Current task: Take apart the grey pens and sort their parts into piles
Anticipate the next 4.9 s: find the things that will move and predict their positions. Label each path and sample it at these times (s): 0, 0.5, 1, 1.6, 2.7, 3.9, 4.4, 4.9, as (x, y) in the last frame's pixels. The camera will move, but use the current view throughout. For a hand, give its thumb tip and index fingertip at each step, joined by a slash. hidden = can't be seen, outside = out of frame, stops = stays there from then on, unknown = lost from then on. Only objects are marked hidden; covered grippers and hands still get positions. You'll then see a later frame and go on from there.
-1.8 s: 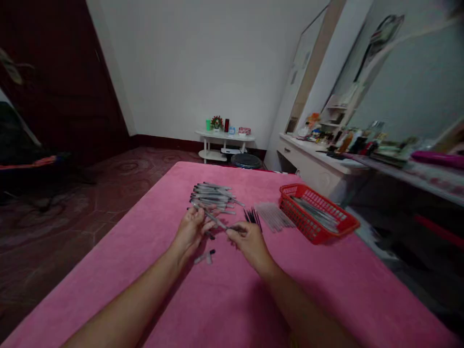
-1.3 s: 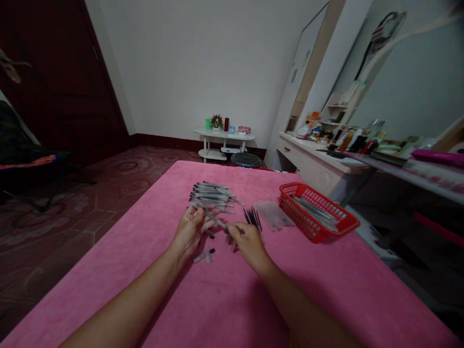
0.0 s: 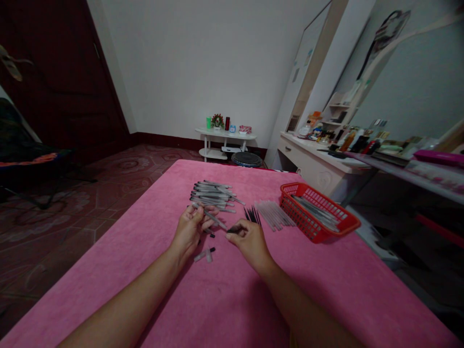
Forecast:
grey translucent pen barrel: (211, 217) (202, 213) (196, 206) (217, 220) (279, 217) hidden hidden hidden
grey translucent pen barrel: hidden hidden hidden hidden (214, 210) (223, 225) (223, 227) (218, 227)
black ink refill: hidden (222, 230) (244, 225) (254, 222) (254, 222) hidden hidden hidden
left hand: (206, 206)/(203, 206) (195, 201)/(194, 203) (193, 198)/(191, 200) (213, 209)/(210, 208) (204, 211)/(208, 212) (220, 227)/(225, 222) (217, 229)/(219, 232) (222, 227)/(218, 237)
right hand: (227, 234)/(230, 234) (222, 245)/(225, 246) (257, 236)/(257, 239) (240, 227)/(239, 229) (276, 215)/(278, 214) (235, 227)/(233, 239) (237, 230)/(236, 235) (234, 230)/(233, 235)

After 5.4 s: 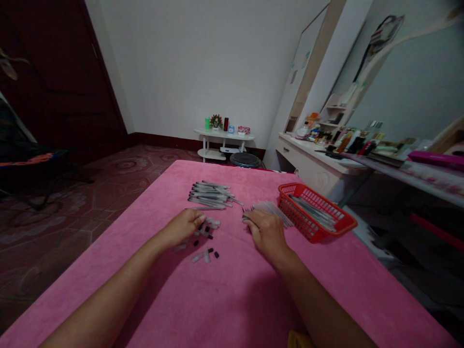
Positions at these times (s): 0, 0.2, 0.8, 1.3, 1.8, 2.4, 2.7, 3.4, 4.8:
grey translucent pen barrel: (199, 222) (200, 211) (212, 218) (214, 217) (212, 217) (211, 217) (211, 217) (203, 214) (278, 215)
black ink refill: hidden hidden hidden hidden hidden hidden hidden (219, 231) (242, 223)
clear pen cap: (246, 217) (226, 239) (220, 251) stops
left hand: (212, 217)/(205, 229) (198, 196)/(199, 196) (205, 207)/(204, 204) (208, 207)/(204, 207) (208, 207)/(203, 207) (206, 208)/(202, 207) (209, 209)/(205, 208) (202, 205)/(200, 207) (210, 216)/(213, 214)
right hand: (244, 222)/(238, 222) (226, 239)/(222, 240) (229, 224)/(226, 237) (230, 225)/(228, 237) (226, 232)/(227, 229) (230, 229)/(229, 231) (229, 231)/(227, 236) (222, 241)/(227, 240) (283, 213)/(286, 209)

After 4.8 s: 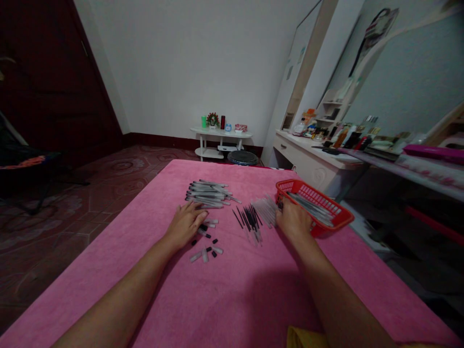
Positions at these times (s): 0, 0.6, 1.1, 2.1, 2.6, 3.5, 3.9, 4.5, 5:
grey translucent pen barrel: (204, 207) (206, 212) (217, 215) (216, 230) (218, 229) (212, 217) stops
clear pen cap: hidden hidden (231, 214) (227, 232) (231, 230) (229, 253) stops
left hand: (207, 215)/(211, 213) (207, 216)/(209, 219) (211, 220)/(217, 220) (224, 229)/(221, 242) (220, 231)/(214, 239) (209, 211)/(206, 208) stops
right hand: (281, 210)/(284, 206) (259, 213)/(260, 213) (238, 226)/(236, 211) (229, 235)/(224, 236) (231, 233)/(234, 244) (226, 226)/(224, 239) (227, 226)/(225, 236) (226, 229)/(225, 230) (225, 230)/(225, 232)

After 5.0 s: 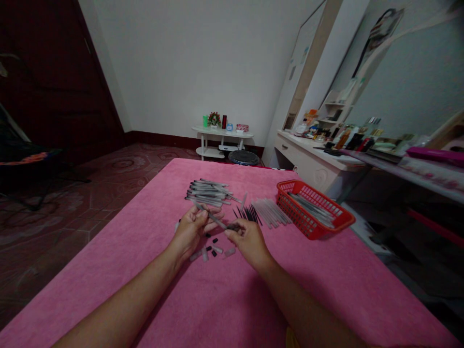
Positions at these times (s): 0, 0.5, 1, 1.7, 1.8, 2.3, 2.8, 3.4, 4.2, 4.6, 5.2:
grey translucent pen barrel: (212, 217) (212, 217) (209, 217) (202, 215) (207, 217) (195, 207) (229, 216) (265, 212) hidden hidden hidden
black ink refill: hidden hidden hidden (215, 230) (220, 233) (254, 223) hidden hidden hidden hidden hidden
left hand: (211, 211)/(207, 209) (212, 212)/(207, 210) (210, 208)/(206, 210) (205, 205)/(201, 207) (210, 208)/(205, 209) (198, 201)/(196, 203) (219, 216)/(216, 207) (216, 215)/(213, 209) (221, 223)/(223, 220) stops
right hand: (225, 230)/(225, 231) (227, 231)/(227, 232) (226, 231)/(226, 233) (219, 243)/(222, 238) (223, 239)/(220, 238) (263, 227)/(262, 227) (240, 226)/(237, 227) (262, 210)/(259, 208) unknown

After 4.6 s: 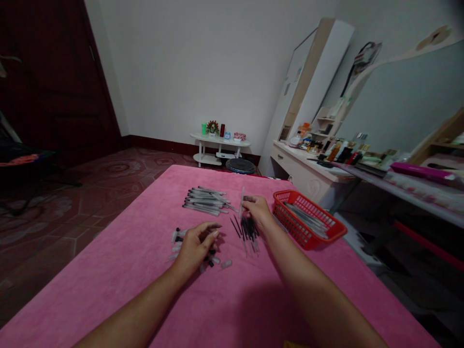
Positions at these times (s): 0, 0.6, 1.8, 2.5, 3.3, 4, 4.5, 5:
grey translucent pen: hidden hidden hidden (195, 213) (206, 212) (222, 234) (221, 242) (205, 234)
clear pen cap: hidden hidden hidden hidden hidden (234, 236) (232, 248) (244, 232)
left hand: (219, 232)/(221, 227) (221, 234)/(223, 229) (206, 221)/(212, 212) (200, 221)/(206, 218) (201, 220)/(209, 215) (209, 239)/(222, 234) (217, 246)/(224, 243) (213, 230)/(206, 243)
right hand: (242, 203)/(240, 201) (280, 217)/(278, 209) (265, 228)/(264, 225) (287, 257)/(283, 249) (271, 221)/(267, 218) (235, 230)/(234, 242) (230, 239)/(234, 255) (246, 233)/(243, 235)

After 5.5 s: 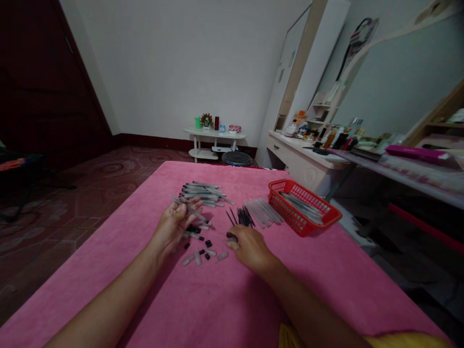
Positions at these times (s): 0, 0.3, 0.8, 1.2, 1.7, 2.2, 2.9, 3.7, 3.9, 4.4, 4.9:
grey translucent pen: (194, 212) (199, 219) (198, 219) (198, 219) (199, 220) (199, 222) (200, 222) (203, 219) stops
left hand: (191, 204)/(189, 202) (195, 210)/(194, 208) (196, 211)/(195, 208) (197, 213)/(196, 209) (198, 213)/(196, 211) stops
right hand: (229, 243)/(227, 240) (244, 222)/(242, 217) (290, 210)/(291, 210) (294, 209)/(293, 207) (263, 212)/(260, 204) (255, 222)/(267, 208) (277, 225)/(278, 226) (218, 219)/(219, 237) (216, 223)/(218, 238) (218, 226)/(218, 239) unknown

